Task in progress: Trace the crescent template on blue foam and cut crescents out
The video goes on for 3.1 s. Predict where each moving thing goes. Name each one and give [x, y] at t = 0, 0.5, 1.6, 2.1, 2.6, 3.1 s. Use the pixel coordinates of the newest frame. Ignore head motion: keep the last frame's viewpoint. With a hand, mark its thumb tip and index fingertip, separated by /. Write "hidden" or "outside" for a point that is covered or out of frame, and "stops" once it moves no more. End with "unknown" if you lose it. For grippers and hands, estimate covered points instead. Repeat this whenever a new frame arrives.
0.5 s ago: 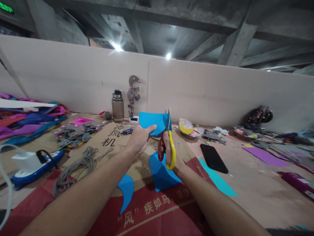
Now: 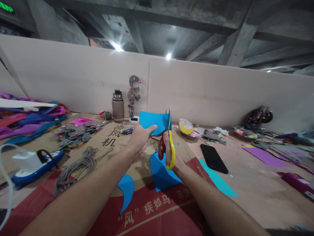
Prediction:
blue foam piece with traced crescent: [154, 122] [153, 121] [150, 120] [149, 119] [148, 117] [153, 124]
left hand: [162, 124]/[156, 123] [160, 124]/[154, 122] [154, 123]/[149, 121] [153, 121]/[147, 120] [151, 120]/[145, 120] [154, 125]/[150, 125]

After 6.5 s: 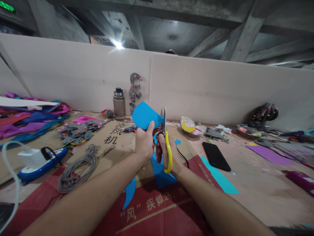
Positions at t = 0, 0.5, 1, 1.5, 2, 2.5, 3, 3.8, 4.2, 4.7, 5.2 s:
red and yellow handled scissors: [164, 140] [163, 140] [161, 140] [159, 140] stops
blue foam piece with traced crescent: [146, 116] [145, 113] [145, 109] [147, 108] [148, 108] [148, 108] [150, 107] [152, 108] stops
left hand: [155, 120]/[154, 124] [153, 118]/[149, 120] [149, 113]/[146, 116] [148, 112]/[145, 115] [148, 112]/[145, 115] [148, 112]/[146, 115] [148, 111]/[144, 116] [148, 112]/[143, 117] [148, 112]/[144, 117] stops
right hand: [158, 133]/[158, 142] [157, 134]/[158, 142] [155, 136]/[157, 145] stops

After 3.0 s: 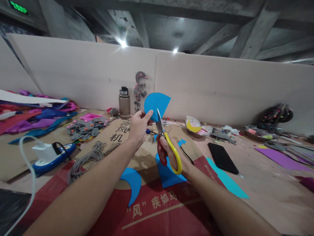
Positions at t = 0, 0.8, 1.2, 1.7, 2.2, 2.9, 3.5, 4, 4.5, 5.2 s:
blue foam piece with traced crescent: [156, 106] [158, 106] [158, 106] [159, 106] [159, 107] [163, 108] [161, 109] [165, 113] [164, 113] [163, 114]
left hand: [154, 110]/[150, 115] [154, 111]/[149, 115] [155, 110]/[150, 116] [156, 111]/[150, 116] [157, 111]/[151, 117] [159, 113]/[154, 118] [156, 110]/[152, 118] [160, 114]/[156, 121] [159, 112]/[154, 121] [157, 113]/[153, 117]

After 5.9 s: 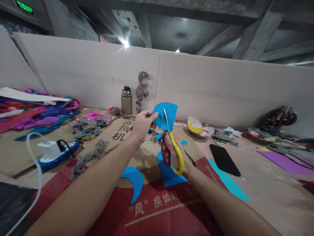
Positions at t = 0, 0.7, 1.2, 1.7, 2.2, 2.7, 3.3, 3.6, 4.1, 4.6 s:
blue foam piece with traced crescent: [165, 115] [167, 118] [167, 118] [163, 120] [166, 121] [166, 121] [165, 121] [167, 122] [167, 122] [164, 124]
right hand: [166, 134]/[164, 143] [163, 136]/[163, 139] [163, 136]/[165, 143] [160, 137]/[163, 144] [161, 138]/[163, 142] [162, 137]/[165, 144] [159, 139]/[162, 143] [162, 138]/[162, 142] [161, 137]/[165, 144] [158, 139]/[163, 146]

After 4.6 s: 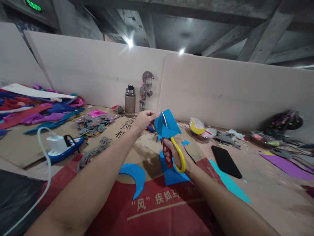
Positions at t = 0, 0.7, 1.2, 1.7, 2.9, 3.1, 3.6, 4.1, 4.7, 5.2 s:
blue foam piece with traced crescent: [167, 124] [170, 123] [172, 123] [169, 125] [167, 126] [170, 122] [172, 123] [172, 124] [173, 125] [174, 126]
left hand: [163, 114]/[157, 119] [166, 116]/[159, 119] [166, 116]/[159, 120] [164, 116]/[158, 119] [164, 121]/[158, 125] [164, 117]/[158, 121] [165, 118]/[159, 121] [167, 118]/[160, 122] [166, 117]/[160, 121] [165, 119]/[163, 122]

